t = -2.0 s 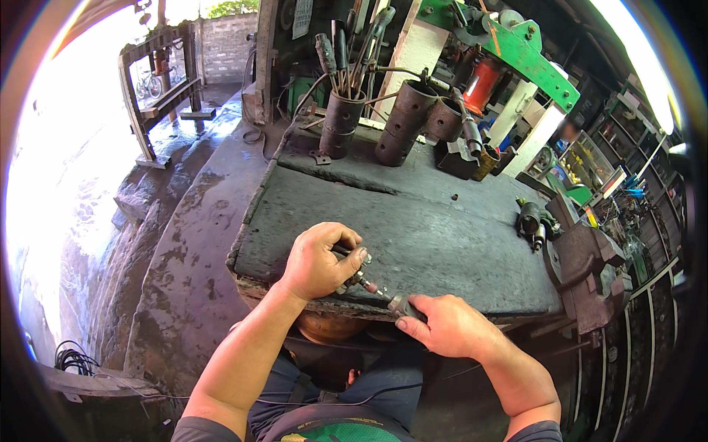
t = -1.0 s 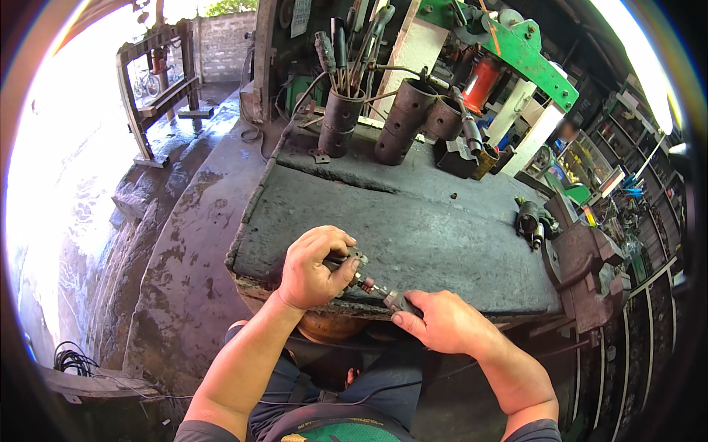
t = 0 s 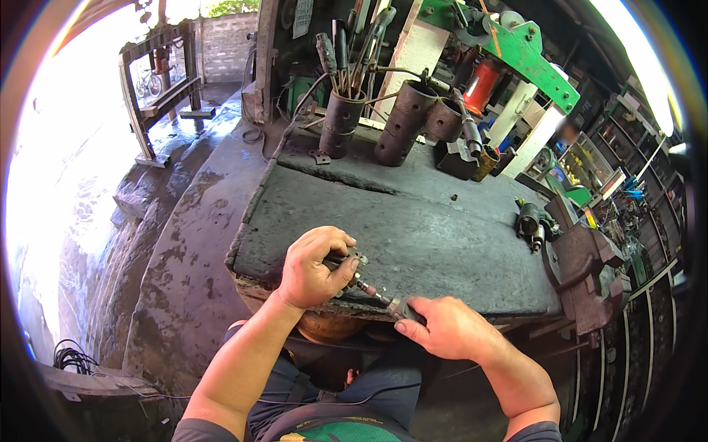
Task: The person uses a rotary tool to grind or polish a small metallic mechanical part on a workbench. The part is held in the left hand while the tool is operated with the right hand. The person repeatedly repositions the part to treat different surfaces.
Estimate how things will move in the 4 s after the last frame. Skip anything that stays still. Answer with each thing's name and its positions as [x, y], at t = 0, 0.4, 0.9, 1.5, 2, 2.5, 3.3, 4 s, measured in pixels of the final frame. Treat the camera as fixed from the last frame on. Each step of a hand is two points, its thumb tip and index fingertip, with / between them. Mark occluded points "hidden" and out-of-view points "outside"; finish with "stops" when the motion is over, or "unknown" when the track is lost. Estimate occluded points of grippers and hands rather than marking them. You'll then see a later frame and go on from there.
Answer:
rotary tool with pink grinding bit: [407, 313] [418, 315] [417, 309] [406, 309] [414, 303] [409, 306] [404, 307] [409, 298]
left hand: [353, 260]/[342, 254] [347, 286]/[362, 240] [367, 263]/[363, 232] [369, 243]/[361, 241] stops
right hand: [397, 324]/[413, 316] [408, 325]/[419, 321] [409, 319]/[420, 314] [398, 318]/[415, 312] [401, 317]/[420, 311] [400, 318]/[417, 311] [395, 319]/[413, 311] [397, 308]/[416, 302]

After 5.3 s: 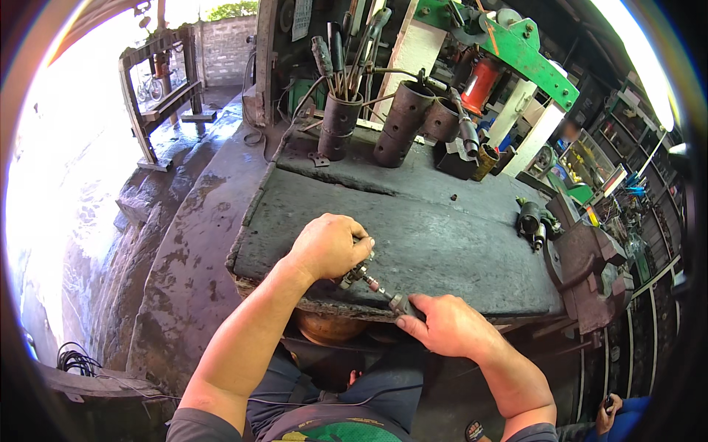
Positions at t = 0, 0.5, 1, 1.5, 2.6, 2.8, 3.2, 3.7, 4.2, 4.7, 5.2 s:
small metal mechanical part: [353, 272] [351, 276] [352, 275] [351, 275] [352, 275] [351, 276] [352, 276] [352, 275] [351, 275] [349, 269] [346, 257]
rotary tool with pink grinding bit: [407, 309] [407, 310] [411, 305] [410, 305] [406, 301] [404, 305] [407, 303] [410, 304] [408, 308] [418, 308] [416, 344]
left hand: [368, 244]/[361, 242] [363, 249]/[360, 244] [364, 248]/[361, 245] [362, 248]/[361, 244] [364, 249]/[361, 244] [364, 249]/[361, 245] [361, 249]/[361, 243] [360, 249]/[359, 243] [359, 249]/[359, 243] [357, 243]/[354, 238] [367, 236]/[358, 221]
right hand: [399, 320]/[417, 314] [397, 323]/[414, 314] [400, 316]/[416, 310] [399, 316]/[416, 311] [395, 313]/[412, 309] [393, 316]/[410, 311] [395, 314]/[412, 309] [399, 316]/[417, 311] [398, 320]/[414, 314] [408, 314]/[412, 313] [411, 338]/[400, 341]

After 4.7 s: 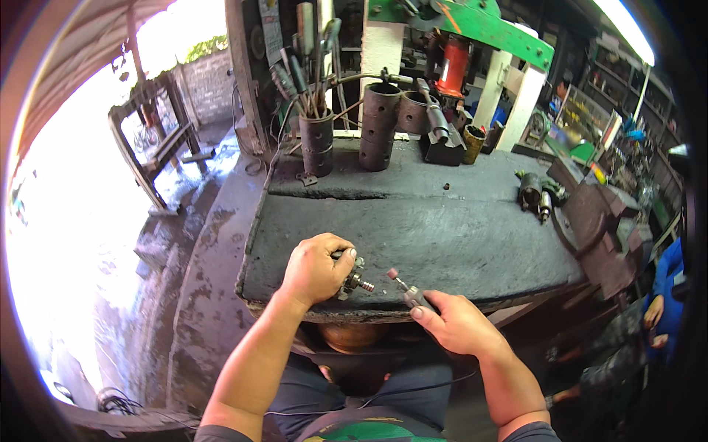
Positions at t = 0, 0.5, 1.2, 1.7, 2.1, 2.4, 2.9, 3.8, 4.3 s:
small metal mechanical part: [350, 277] [345, 266] [334, 272] [336, 271] [335, 271] [334, 271] [339, 265] [352, 289] [353, 290]
rotary tool with pink grinding bit: [423, 304] [430, 339] [430, 339] [429, 341] [430, 340] [430, 340] [440, 334] [415, 307] [414, 312]
left hand: [351, 251]/[349, 247] [360, 243]/[350, 230] [359, 256]/[352, 255] [358, 257]/[351, 257] [358, 255]/[350, 256] [358, 254]/[351, 256] [330, 291]/[348, 241] [362, 259]/[358, 260] [362, 260]/[358, 260]
right hand: [411, 312]/[419, 309] [423, 334]/[414, 338] [423, 339]/[415, 343] [422, 340]/[413, 342] [421, 339]/[413, 342] [421, 340]/[412, 341] [435, 331]/[423, 327] [401, 317]/[427, 314] [400, 321]/[424, 317]

